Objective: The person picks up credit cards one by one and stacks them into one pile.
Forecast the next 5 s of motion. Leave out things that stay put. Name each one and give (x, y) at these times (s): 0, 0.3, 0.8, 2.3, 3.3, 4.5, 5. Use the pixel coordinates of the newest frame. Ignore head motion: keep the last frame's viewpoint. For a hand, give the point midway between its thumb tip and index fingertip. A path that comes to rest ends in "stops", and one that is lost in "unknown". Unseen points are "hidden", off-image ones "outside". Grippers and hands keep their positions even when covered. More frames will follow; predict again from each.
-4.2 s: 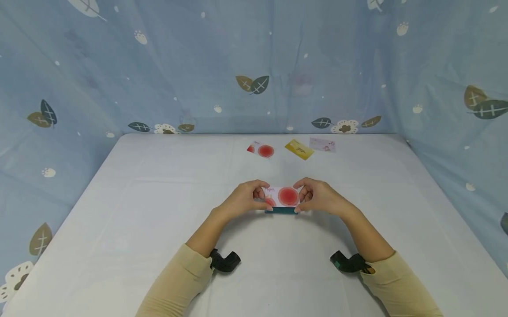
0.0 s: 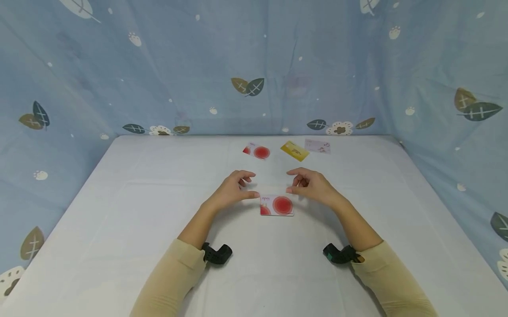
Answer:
white card with red circles: (257, 151) (257, 151) (257, 151) (257, 151) (258, 152) (257, 159) (259, 163)
left hand: (255, 187) (252, 180) (249, 168) (245, 156) (248, 157) (246, 159) (245, 162)
right hand: (286, 183) (286, 175) (285, 165) (271, 157) (265, 157) (267, 159) (268, 164)

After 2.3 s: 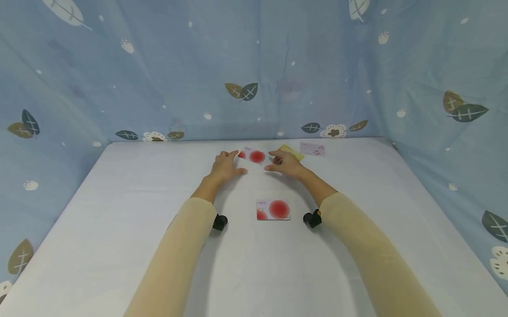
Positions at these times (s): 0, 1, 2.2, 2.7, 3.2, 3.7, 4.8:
white card with red circles: (252, 156) (253, 156) (252, 163) (254, 167) (254, 166) (254, 166) (259, 168)
left hand: (240, 161) (243, 161) (241, 163) (241, 167) (240, 165) (241, 165) (248, 169)

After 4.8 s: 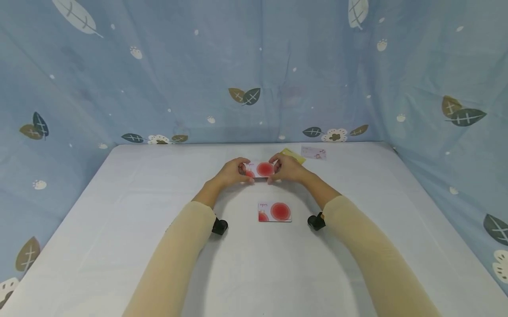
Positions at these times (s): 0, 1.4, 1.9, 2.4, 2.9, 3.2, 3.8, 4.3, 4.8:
white card with red circles: (260, 170) (267, 180) (270, 186) (273, 194) (275, 196) (275, 198) (275, 204) (275, 209) (275, 211)
left hand: (250, 171) (255, 182) (258, 190) (261, 195) (262, 197) (263, 200) (263, 207) (263, 212) (262, 214)
right hand: (268, 172) (277, 184) (282, 190) (285, 196) (286, 199) (287, 201) (285, 208) (286, 214) (285, 215)

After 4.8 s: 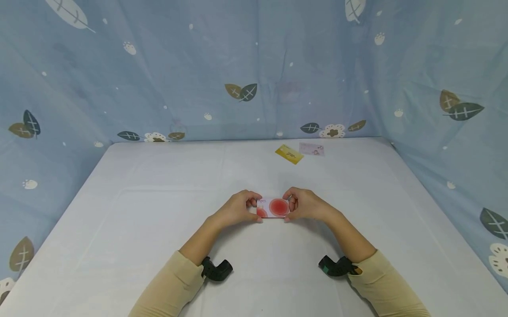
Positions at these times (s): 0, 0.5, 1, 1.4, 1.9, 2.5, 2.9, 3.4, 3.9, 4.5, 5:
left hand: (260, 212) (259, 212) (259, 212) (259, 211) (259, 204) (268, 182) (271, 171) (271, 162) (278, 163) (280, 166) (279, 170)
right hand: (283, 212) (283, 212) (283, 212) (283, 212) (286, 202) (292, 184) (294, 175) (296, 167) stops

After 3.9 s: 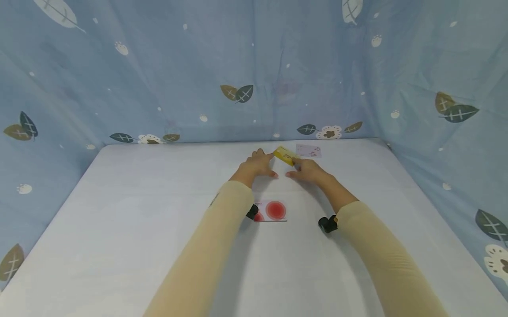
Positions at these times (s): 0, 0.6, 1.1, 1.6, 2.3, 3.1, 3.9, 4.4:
yellow card: (286, 156) (284, 160) (283, 162) (280, 166) (279, 172) stops
left hand: (275, 165) (277, 168) (276, 171) (272, 174) (268, 172) stops
right hand: (289, 166) (287, 171) (289, 169) (289, 167) (288, 172) (288, 176) stops

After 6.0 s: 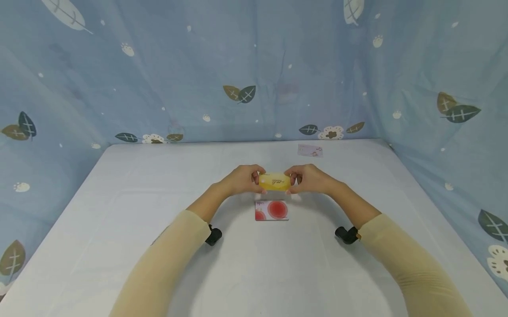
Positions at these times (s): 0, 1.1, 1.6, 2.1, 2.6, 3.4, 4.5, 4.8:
yellow card: (275, 181) (271, 192) (271, 194) (273, 197) (271, 202) (271, 208) stops
left hand: (264, 183) (259, 195) (260, 196) (262, 199) (260, 204) (260, 210) stops
right hand: (285, 185) (283, 195) (283, 196) (283, 200) (282, 205) (281, 211) stops

